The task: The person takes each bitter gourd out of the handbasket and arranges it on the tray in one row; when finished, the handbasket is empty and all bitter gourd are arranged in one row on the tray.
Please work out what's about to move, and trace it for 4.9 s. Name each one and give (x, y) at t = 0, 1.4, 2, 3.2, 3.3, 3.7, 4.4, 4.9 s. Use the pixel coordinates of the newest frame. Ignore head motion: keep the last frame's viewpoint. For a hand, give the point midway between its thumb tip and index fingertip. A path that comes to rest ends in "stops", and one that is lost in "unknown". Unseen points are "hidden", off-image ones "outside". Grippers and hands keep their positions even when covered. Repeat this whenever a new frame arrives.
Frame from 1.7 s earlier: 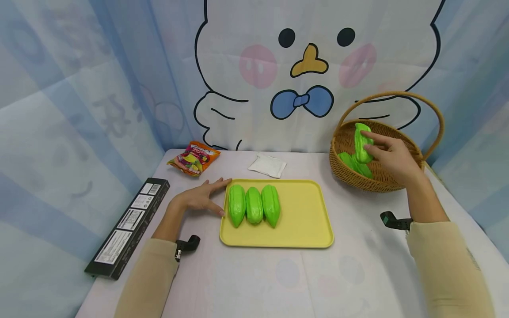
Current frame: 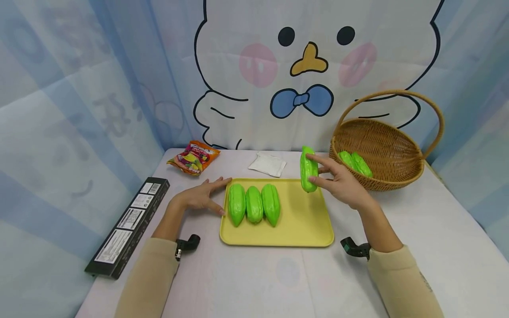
green bitter gourd: (309, 170) (290, 202) stops
right hand: (308, 168) (287, 197) (286, 196) (290, 190) (292, 185) (311, 162) (348, 143) (360, 136)

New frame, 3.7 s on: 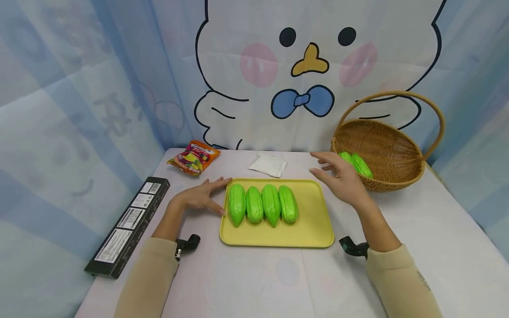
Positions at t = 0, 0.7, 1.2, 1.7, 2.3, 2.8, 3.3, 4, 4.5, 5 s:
green bitter gourd: (362, 166) (362, 166) (362, 166) (362, 166) (362, 166) (361, 168) (361, 167) (366, 156) (365, 148) (359, 146)
right hand: (311, 163) (349, 144) (361, 137) (364, 136) (363, 153) (360, 161) (359, 162) (363, 149) (361, 143) (357, 142)

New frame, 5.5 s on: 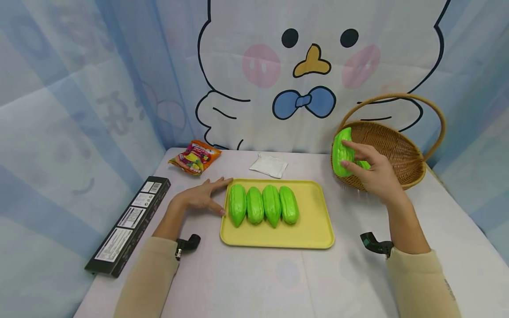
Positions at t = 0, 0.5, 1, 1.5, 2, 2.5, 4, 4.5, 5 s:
green bitter gourd: (343, 153) (325, 166) (313, 181) (308, 197) (307, 202) stops
right hand: (342, 153) (324, 168) (312, 181) (305, 197) (303, 201) (303, 202) (311, 181) (335, 153) (356, 141)

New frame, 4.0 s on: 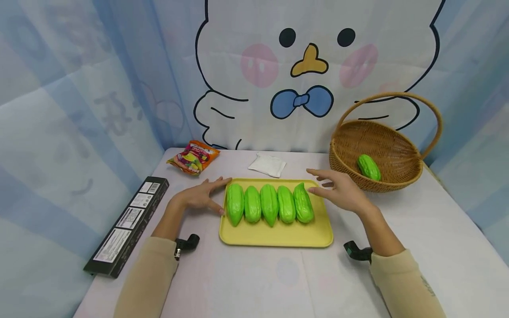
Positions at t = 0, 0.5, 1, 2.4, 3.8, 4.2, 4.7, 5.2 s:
green bitter gourd: (369, 168) (369, 168) (369, 168) (369, 170) (368, 163) (367, 156) (366, 148) (358, 152)
right hand: (309, 180) (333, 152) (353, 140) (367, 157) (363, 156) (362, 149) (363, 141) (358, 148)

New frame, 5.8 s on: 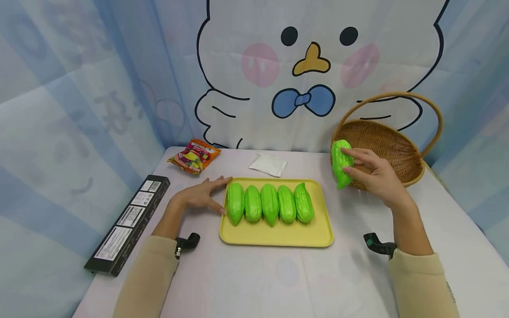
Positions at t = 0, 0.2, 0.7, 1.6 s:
green bitter gourd: (342, 163) (333, 171) (323, 188) (321, 202)
right hand: (343, 161) (335, 169) (322, 184) (317, 197)

